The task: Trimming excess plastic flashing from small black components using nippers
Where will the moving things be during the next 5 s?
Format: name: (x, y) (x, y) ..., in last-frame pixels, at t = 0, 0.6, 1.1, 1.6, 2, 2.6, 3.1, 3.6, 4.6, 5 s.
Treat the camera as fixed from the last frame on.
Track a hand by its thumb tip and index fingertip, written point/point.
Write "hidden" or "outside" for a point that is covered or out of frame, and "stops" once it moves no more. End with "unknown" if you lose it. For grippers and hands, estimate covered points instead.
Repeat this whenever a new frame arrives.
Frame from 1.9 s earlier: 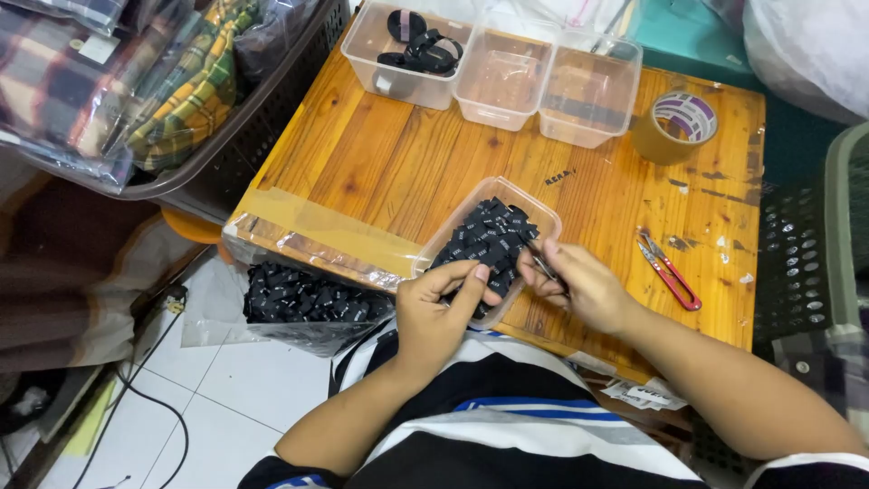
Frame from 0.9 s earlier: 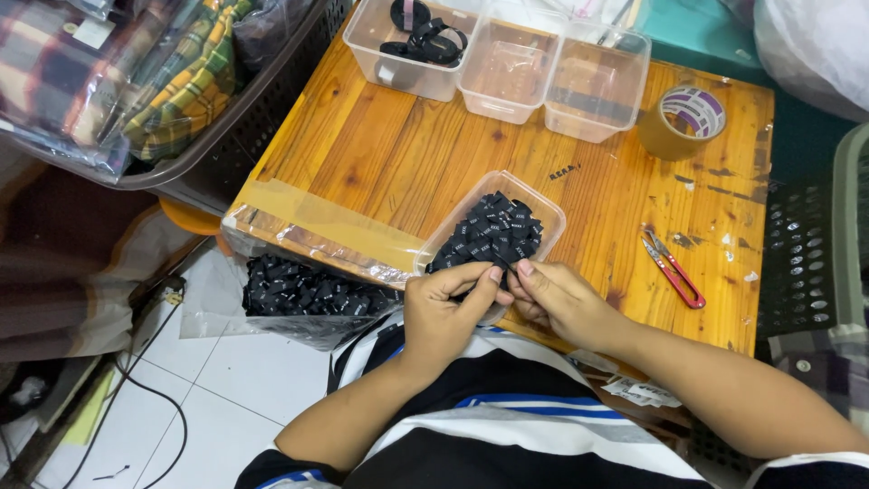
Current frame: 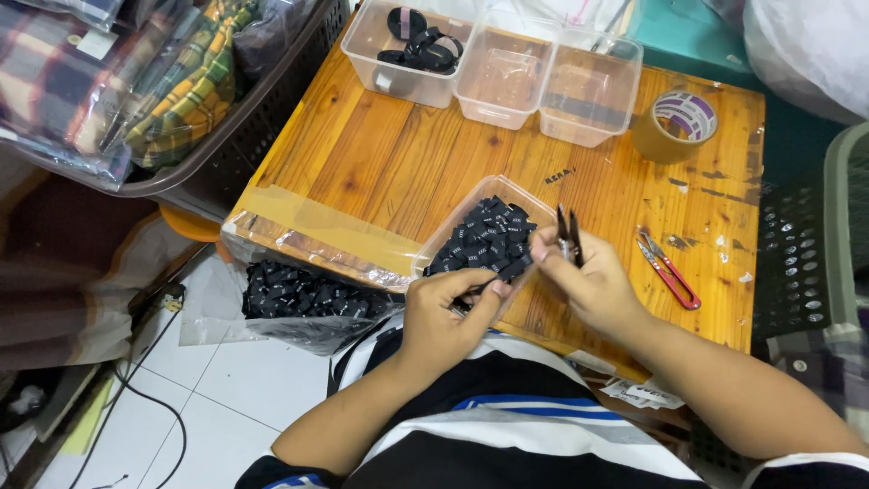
black thread snips: (569, 236) (538, 272) (526, 276) (517, 276) (514, 273) (531, 252) (577, 235) (522, 274) stops
black printed label ribbon: (508, 272) (489, 253) (487, 254) (498, 269) (498, 272) (502, 278) (515, 264) (496, 258) (501, 268) (500, 270)
left hand: (504, 284)/(510, 280) (483, 264)/(491, 261) (481, 264)/(490, 257) (500, 277)/(508, 271) (500, 277)/(508, 271) (501, 279)/(509, 278) (501, 277)/(508, 283) (488, 267)/(497, 264) (498, 275)/(504, 269) (499, 274)/(504, 271)
right hand: (537, 252)/(532, 246) (538, 251)/(525, 291) (524, 258)/(528, 300) (520, 259)/(529, 304) (519, 259)/(530, 304) (533, 259)/(512, 270) (546, 247)/(540, 245) (522, 261)/(518, 301) (522, 256)/(533, 298) (522, 257)/(532, 299)

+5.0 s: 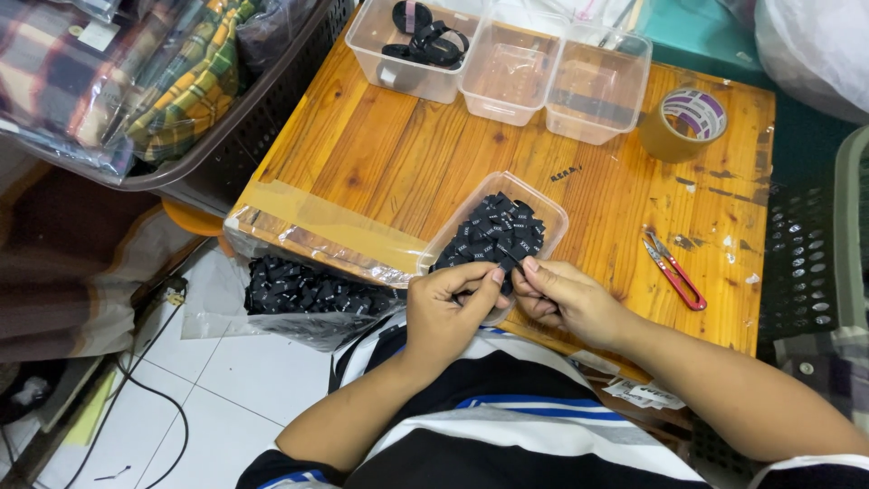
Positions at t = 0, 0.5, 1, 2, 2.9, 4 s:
black thread snips: (520, 270) (520, 272) (516, 274) (516, 279) (513, 278) (547, 261)
right hand: (525, 256)/(536, 298) (525, 256)/(535, 298) (524, 259)/(534, 301) (519, 264)/(532, 306) (519, 262)/(532, 305) (508, 283)/(507, 263)

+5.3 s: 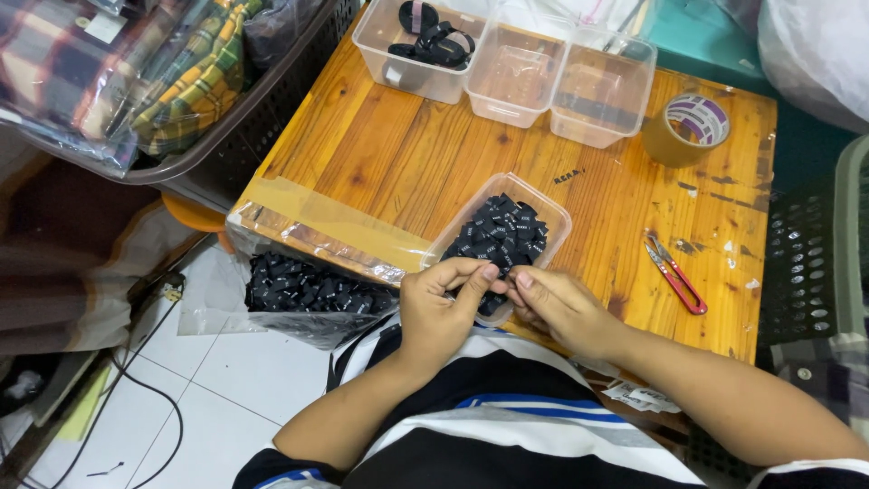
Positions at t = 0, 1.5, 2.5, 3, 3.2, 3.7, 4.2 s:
left hand: (497, 266)/(504, 268) (500, 263)/(507, 288) (498, 275)/(508, 286) (498, 274)/(511, 286) (497, 276)/(508, 285) (496, 276)/(509, 291) (498, 278)/(507, 297)

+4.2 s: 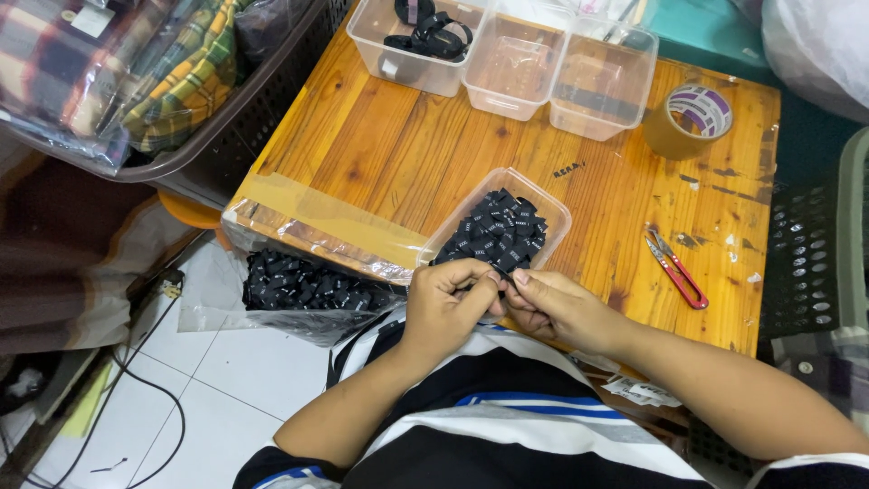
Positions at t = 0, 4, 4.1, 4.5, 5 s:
black thread snips: (511, 280) hidden hidden (771, 122) (773, 131)
right hand: (515, 269)/(526, 309) (776, 261)/(801, 263) (782, 229)/(811, 229) (754, 120)/(780, 143) (765, 128)/(778, 167)

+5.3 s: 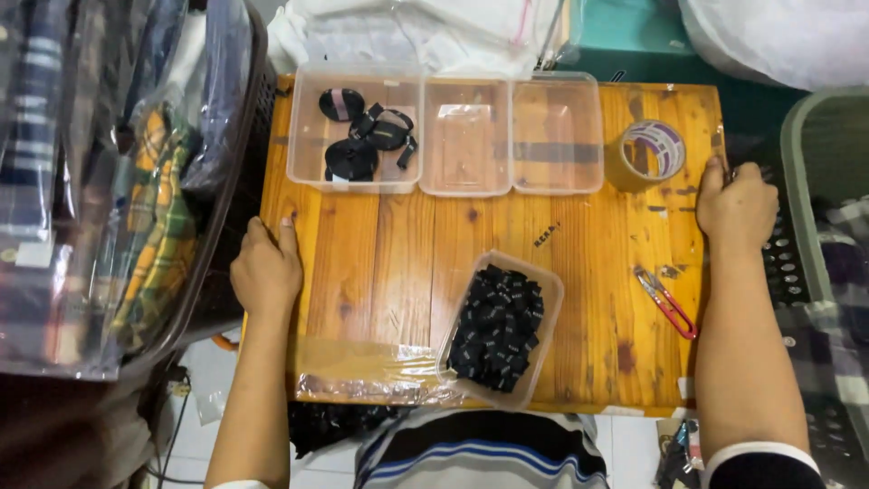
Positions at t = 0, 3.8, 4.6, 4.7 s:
black printed label ribbon: hidden outside (525, 405) (500, 396)
small wooden table: (496, 238) (476, 255) stops
left hand: (285, 221)/(266, 233) (288, 473)/(325, 462) (373, 433)/(396, 410) (307, 422)/(311, 408)

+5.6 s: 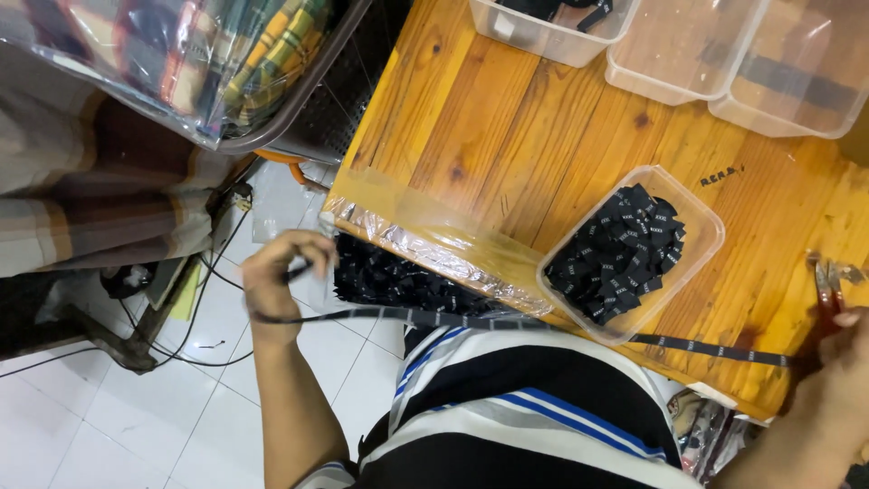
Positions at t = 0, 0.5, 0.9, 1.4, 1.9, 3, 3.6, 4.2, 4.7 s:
black thread snips: hidden hidden hidden hidden hidden outside (730, 267) (779, 266) (752, 270)
black printed label ribbon: (502, 323) (585, 333) (596, 337) (584, 332) (628, 337) (613, 334) (628, 289) (665, 290) (641, 317)
left hand: (262, 284)/(329, 246) (352, 269)/(360, 272) (414, 292)/(401, 289) (364, 271)/(371, 273) (469, 303)/(436, 295) (414, 303)/(405, 273) (641, 308)/(631, 298) (661, 319)/(662, 291) (628, 283)/(630, 273)
right hand: (854, 322)/(840, 330) (857, 305)/(819, 320) (848, 301)/(816, 318) (847, 300)/(821, 321) (845, 296)/(847, 336) (868, 347)/(826, 338) (652, 292)/(716, 294) (683, 264)/(747, 283) (733, 247)/(729, 270)

